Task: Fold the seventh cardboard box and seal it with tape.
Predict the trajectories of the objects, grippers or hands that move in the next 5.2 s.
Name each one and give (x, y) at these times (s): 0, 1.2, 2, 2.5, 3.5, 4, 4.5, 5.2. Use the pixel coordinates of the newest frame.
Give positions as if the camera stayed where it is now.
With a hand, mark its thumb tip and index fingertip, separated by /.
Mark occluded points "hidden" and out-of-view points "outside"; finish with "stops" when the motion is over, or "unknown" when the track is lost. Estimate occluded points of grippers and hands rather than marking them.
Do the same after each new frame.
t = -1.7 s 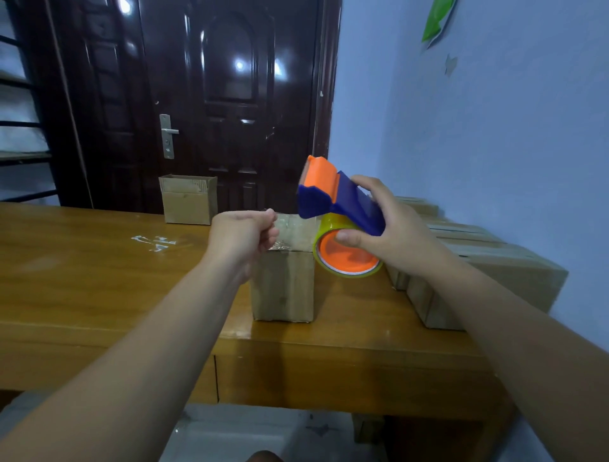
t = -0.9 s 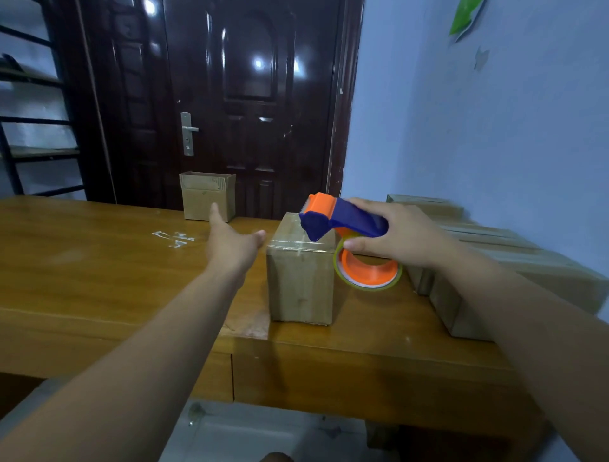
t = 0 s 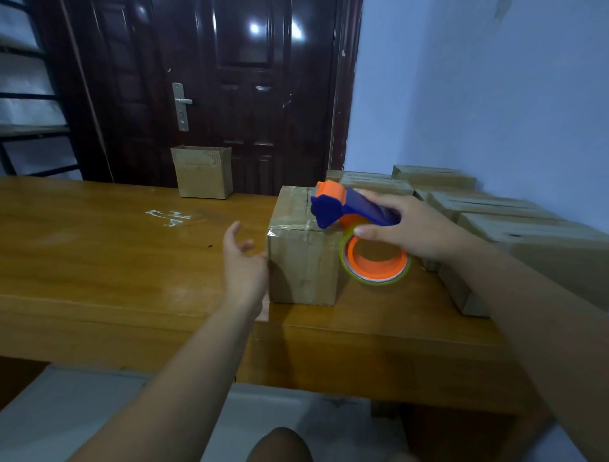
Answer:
blue and orange tape dispenser: (364, 231) (378, 241) (407, 269) (394, 261) (407, 310) (425, 279) (395, 279) (381, 286)
left hand: (260, 257)/(235, 217) (296, 238)/(304, 216) (298, 229)/(305, 210) (325, 266)/(330, 226) (350, 258)/(335, 205) (333, 249)/(334, 203) (327, 227)/(336, 196) (317, 228)/(336, 190)
right hand: (355, 228)/(351, 186) (371, 248)/(371, 187) (392, 273)/(379, 218) (368, 252)/(347, 216) (411, 290)/(364, 306) (426, 268)/(393, 275) (394, 258)/(401, 276) (351, 233)/(333, 200)

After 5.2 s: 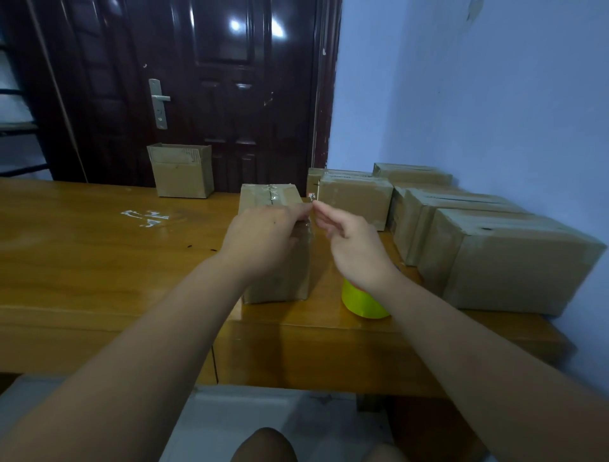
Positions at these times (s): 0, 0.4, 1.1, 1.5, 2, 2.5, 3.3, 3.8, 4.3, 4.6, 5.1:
blue and orange tape dispenser: (364, 298) (364, 298) (364, 298) (364, 298) (364, 298) (364, 298) (364, 298) (364, 298) (364, 298) (364, 298) (372, 280)
cardboard box with white shipping label: (275, 244) (274, 244) (273, 242) (272, 243) (273, 242) (273, 242) (273, 243) (262, 239) (229, 254) (249, 252) (279, 255)
left hand: (297, 225)/(315, 188) (229, 217)/(252, 198) (234, 233)/(250, 212) (234, 231)/(249, 212) (248, 230)/(250, 212) (239, 208)/(255, 210) (246, 233)/(249, 213) (263, 237)/(253, 216) (212, 228)/(214, 208) (227, 231)/(220, 211) (284, 260)/(281, 207)
right hand: (330, 230)/(312, 198) (322, 229)/(299, 215) (315, 231)/(298, 216) (309, 236)/(299, 213) (303, 232)/(300, 212) (314, 210)/(299, 213) (304, 230)/(300, 211) (303, 238)/(298, 207) (286, 242)/(279, 210) (305, 237)/(322, 185) (385, 280)/(384, 261)

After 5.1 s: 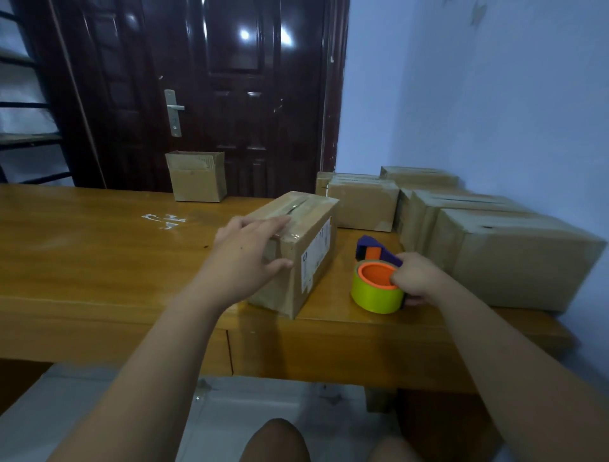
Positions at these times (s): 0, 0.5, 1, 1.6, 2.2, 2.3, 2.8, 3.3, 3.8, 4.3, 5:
blue and orange tape dispenser: (378, 276) (392, 271) (403, 235) (398, 247) (397, 235) (396, 234) (383, 228) (377, 201) (365, 214) (362, 228) (337, 230)
cardboard box with white shipping label: (290, 251) (310, 241) stops
left hand: (295, 257)/(291, 208) (334, 229)/(326, 204) (395, 217)/(363, 208) (352, 233)/(356, 222) (312, 221)/(312, 214) (307, 221)/(310, 216) (262, 180)/(220, 140) (261, 199)/(206, 155) (267, 213)/(223, 175) (270, 217)/(241, 204) (274, 238)/(243, 181)
right hand: (390, 277)/(389, 260) (396, 287)/(388, 275) (386, 256)/(398, 220) (385, 260)/(415, 219) (382, 247)/(396, 192) (382, 248)/(399, 171) (371, 241)/(373, 176) (375, 204)/(372, 153) (367, 217)/(359, 174) (369, 228)/(365, 194) (339, 226)/(340, 193)

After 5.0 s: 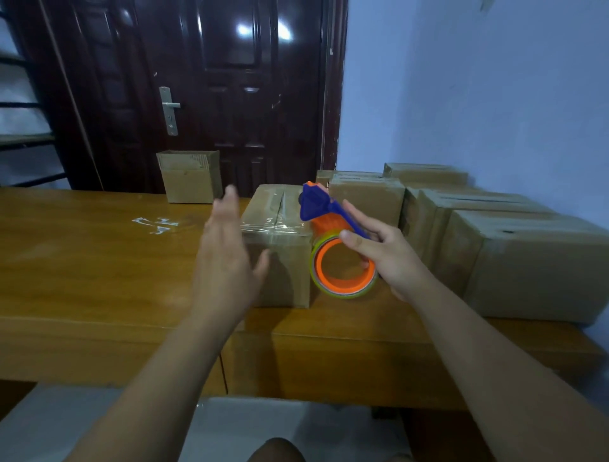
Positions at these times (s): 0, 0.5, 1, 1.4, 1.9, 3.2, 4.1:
blue and orange tape dispenser: (339, 241) (332, 230) (365, 232) (375, 266) (368, 253) (387, 297) (392, 295)
left hand: (268, 247)/(232, 185) (272, 237)/(279, 216) (264, 243)/(274, 224) (269, 237)/(277, 220) (296, 248)/(310, 201) (318, 262)/(313, 175) (301, 239)/(321, 178)
right hand: (340, 234)/(341, 196) (333, 228)/(332, 180) (373, 234)/(378, 182) (376, 275)/(361, 219) (345, 244)/(327, 210) (391, 295)/(363, 305) (382, 270)/(382, 254)

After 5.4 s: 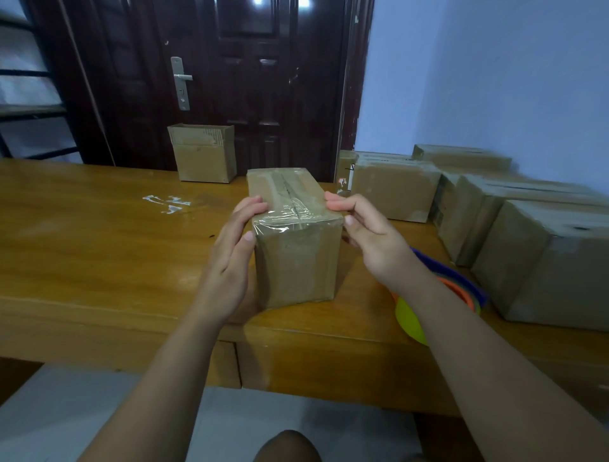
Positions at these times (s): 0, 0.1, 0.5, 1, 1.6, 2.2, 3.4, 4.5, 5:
cardboard box with white shipping label: (295, 239) (295, 238) (296, 237) (295, 238) (296, 237) (298, 235) (260, 214) (377, 217) (383, 212)
left hand: (250, 227)/(269, 203) (254, 226)/(270, 204) (265, 223)/(271, 204) (239, 204)/(271, 201) (279, 226)/(272, 202) (277, 229)/(270, 204) (167, 178)/(167, 167) (357, 201)/(346, 175) (360, 211)/(343, 182)
right hand: (341, 214)/(324, 206) (343, 218)/(323, 207) (334, 226)/(324, 211) (332, 228)/(324, 210) (327, 231)/(326, 211) (331, 230)/(328, 212) (296, 197)/(318, 170) (428, 190)/(427, 165) (413, 192)/(414, 154)

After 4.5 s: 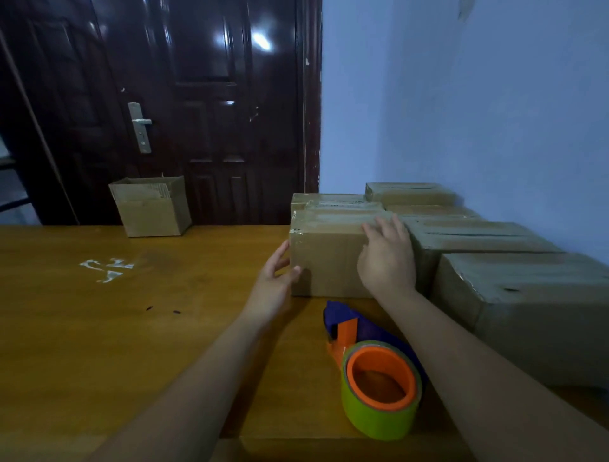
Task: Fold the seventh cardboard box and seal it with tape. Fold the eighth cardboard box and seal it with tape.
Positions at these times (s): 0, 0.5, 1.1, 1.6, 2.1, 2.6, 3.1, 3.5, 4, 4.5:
cardboard box with white shipping label: (341, 254) (346, 249) (364, 245) stops
small cardboard box with torn flap: (151, 207) (151, 207) (151, 207) (151, 207) (154, 208) (149, 234) (180, 298) (216, 354) (216, 339) (208, 344)
left hand: (298, 262)/(286, 234) (302, 272)/(285, 241) (191, 258)/(175, 233) (125, 237)/(111, 229) (133, 231)/(119, 218) (92, 217)/(117, 222) (99, 263)/(124, 259) (141, 292)/(160, 269) (155, 288)/(160, 258) (178, 315)/(193, 323)
right hand: (370, 243)/(367, 216) (354, 248)/(352, 209) (209, 259)/(216, 224) (171, 231)/(188, 217) (181, 231)/(188, 208) (188, 220)/(196, 223) (240, 259)/(227, 262) (288, 282)/(255, 282) (258, 303)/(242, 254) (222, 266)/(237, 251)

